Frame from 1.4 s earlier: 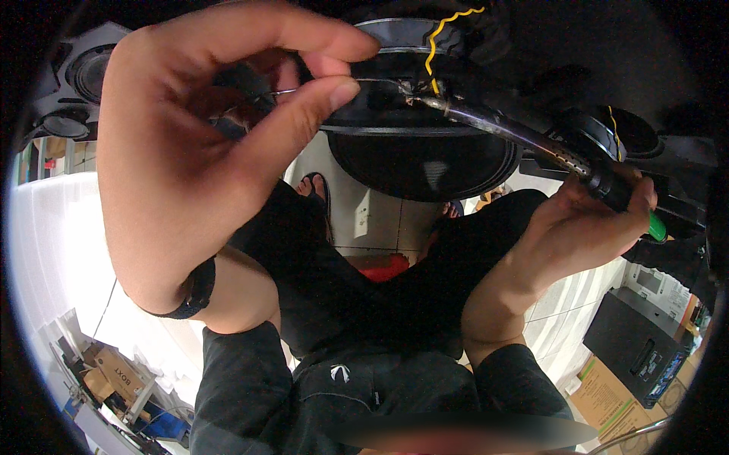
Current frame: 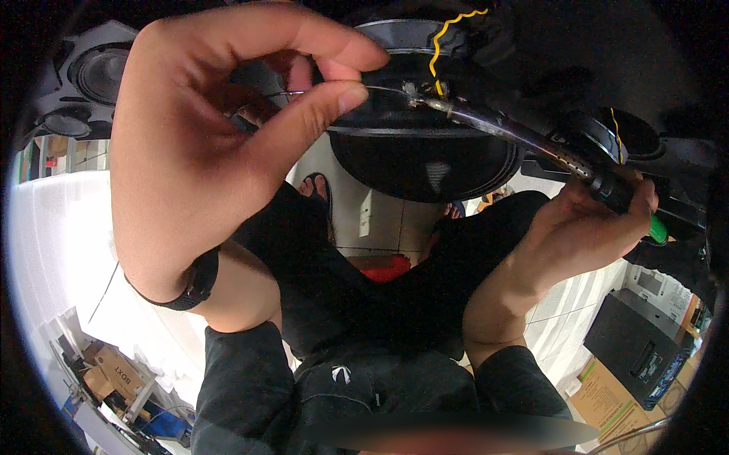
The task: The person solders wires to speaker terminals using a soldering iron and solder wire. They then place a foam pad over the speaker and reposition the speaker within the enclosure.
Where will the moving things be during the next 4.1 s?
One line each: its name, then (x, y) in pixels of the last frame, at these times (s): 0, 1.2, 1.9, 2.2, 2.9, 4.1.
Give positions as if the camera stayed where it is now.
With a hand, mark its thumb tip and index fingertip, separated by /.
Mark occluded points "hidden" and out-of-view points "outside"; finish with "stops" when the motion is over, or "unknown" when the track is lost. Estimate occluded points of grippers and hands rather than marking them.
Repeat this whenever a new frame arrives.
soldering iron with green-ended handle: (560, 156) (559, 156) (560, 156) (562, 157) (573, 160) (613, 299)
thin silver solder wire: (351, 84) (349, 83) (353, 85) (350, 85) (334, 74) (118, 328)
left hand: (337, 99)/(351, 66) (370, 96)/(389, 62) (340, 107)/(359, 70) (345, 107)/(364, 69) (317, 103)/(322, 52) unknown
right hand: (640, 192)/(635, 177) (643, 189)/(626, 178) (640, 189)/(632, 175) (643, 193)/(631, 175) (607, 177)/(645, 177) (603, 294)/(597, 280)

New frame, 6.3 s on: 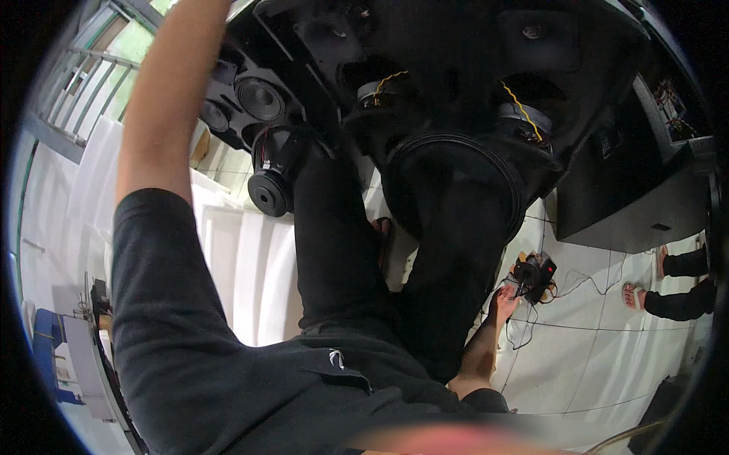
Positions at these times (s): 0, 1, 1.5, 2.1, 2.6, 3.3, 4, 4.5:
black horn tweeter with square faceplate: (336, 32) (336, 32) (338, 37) (350, 40) (364, 38) (370, 47) (360, 40) (358, 43)
left hand: outside outside (325, 49)/(304, 36) (334, 52)/(322, 39) (341, 50)/(325, 34) (341, 56)/(328, 40) (340, 39)/(324, 33) (341, 42)/(324, 37)
right hand: (520, 297)/(513, 287) (513, 293)/(501, 281) (437, 176)/(451, 143) (373, 58)/(379, 39) (385, 56)/(392, 38) (391, 67)/(397, 51) (382, 65)/(385, 44) (378, 62)/(382, 46)

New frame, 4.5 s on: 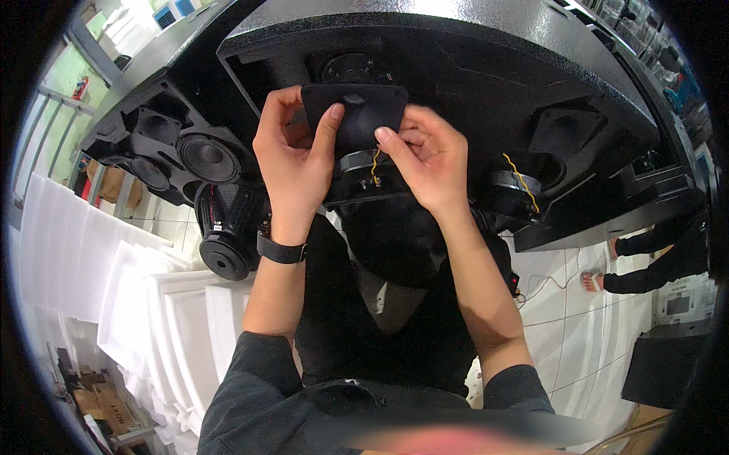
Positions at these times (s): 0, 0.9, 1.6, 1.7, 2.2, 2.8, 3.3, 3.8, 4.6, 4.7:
black horn tweeter with square faceplate: (355, 106) (358, 105) (382, 105) (385, 102) (382, 103) (379, 102) (371, 108) (351, 142) (343, 169) (343, 168)
left hand: (339, 107)/(315, 97) (347, 106)/(318, 105) (372, 109)/(341, 104) (371, 111)/(345, 107) (371, 132)/(363, 109) (386, 126)/(368, 116) (381, 133)/(363, 131) (337, 168)/(310, 156) (326, 184)/(307, 166) (325, 182)/(305, 164)
right hand: (382, 133)/(385, 110) (380, 125)/(385, 109) (396, 119)/(405, 103) (397, 120)/(406, 102) (405, 122)/(412, 108) (405, 126)/(413, 116) (405, 130)/(410, 108) (376, 178)/(389, 172) (352, 206)/(361, 200) (352, 208)/(361, 201)

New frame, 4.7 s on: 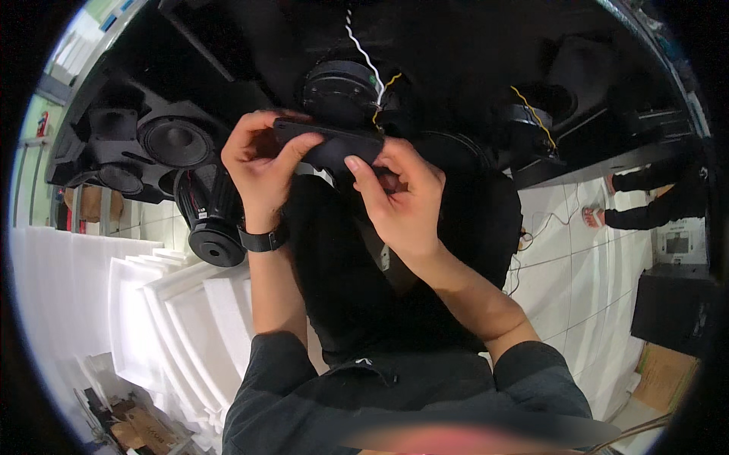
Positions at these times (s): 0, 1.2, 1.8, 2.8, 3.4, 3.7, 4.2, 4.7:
black horn tweeter with square faceplate: (335, 117) (340, 51) (328, 54) (347, 35) (350, 49) (325, 55) hidden hidden
round midrange speaker with yellow wire: (369, 137) (369, 137) (369, 137) (369, 137) (369, 137) (375, 134) (372, 128) (378, 112)
left hand: (315, 138)/(288, 120) (319, 70)/(283, 54) (309, 77)/(267, 66) (340, 50)/(297, 35) (319, 43)/(268, 28) (311, 39)/(259, 26) (315, 29)/(284, 12) (322, 28)/(294, 5)
right hand: (353, 162)/(362, 153) (369, 89)/(379, 72) (369, 93)/(376, 57) (381, 70)/(389, 21) (413, 172)/(445, 131) (401, 145)/(417, 117) (399, 122)/(411, 111) (397, 92)/(411, 85)

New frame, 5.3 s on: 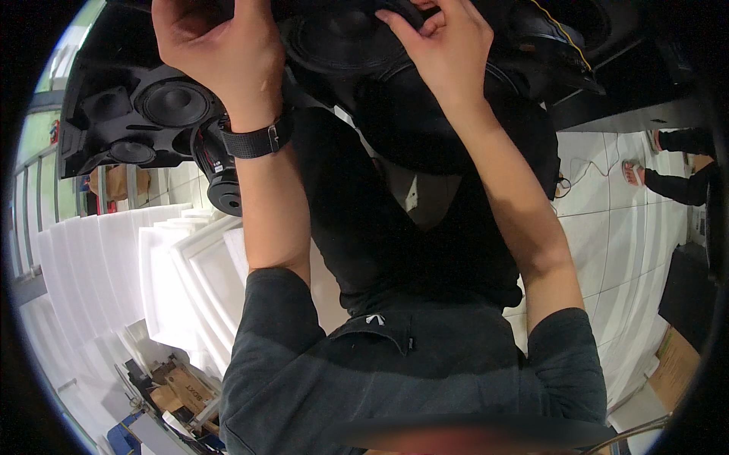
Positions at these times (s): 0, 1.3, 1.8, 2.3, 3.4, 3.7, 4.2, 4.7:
round midrange speaker with yellow wire: (350, 27) (351, 41) (357, 20) (356, 33) (326, 35) stops
left hand: outside outside outside outside outside (406, 182)/(393, 166) (346, 157)/(349, 156) (316, 67)/(341, 68)
right hand: (393, 11)/(417, 4) (385, 58)/(390, 62) (395, 39)/(397, 39) (388, 48)/(408, 53) outside outside outside (464, 8)/outside

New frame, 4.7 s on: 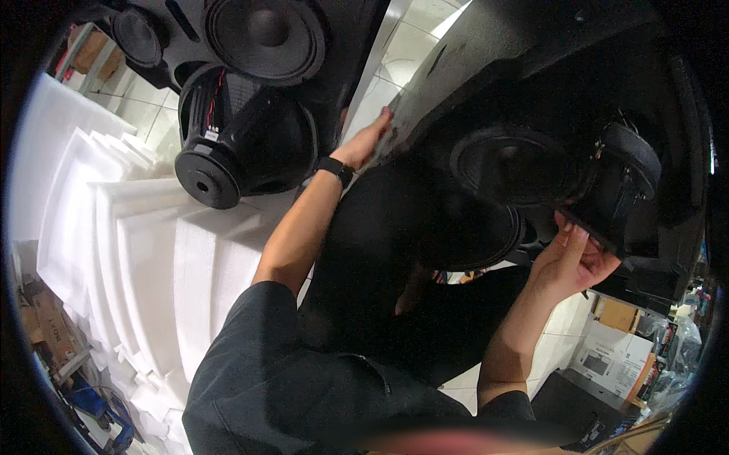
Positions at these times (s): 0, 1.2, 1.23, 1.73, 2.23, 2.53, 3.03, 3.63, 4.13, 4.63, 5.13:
black horn tweeter with square faceplate: (611, 196) (557, 156) (555, 150) (550, 155) (597, 142) (600, 151) (597, 148) (558, 164) (541, 176) (549, 182) (552, 186)
left hand: (387, 108)/(394, 118) (393, 90)/(397, 98) (390, 83)/(393, 91) (568, 12)/outside (537, 162)/(579, 138) (544, 172)/(582, 157) (546, 173)/(569, 135) (507, 177)/(527, 180) (486, 184)/(504, 190) (501, 200)/(501, 188) (506, 204)/(506, 194)
right hand: (579, 227)/(614, 230) (538, 208)/(567, 199) (537, 204)/(556, 192) (536, 192)/(564, 178) (571, 181)/(591, 160) (576, 188)/(595, 168) (573, 187)/(598, 165) (533, 186)/(573, 174) (526, 196)/(547, 198) (535, 213)/(577, 202) (537, 208)/(587, 200)

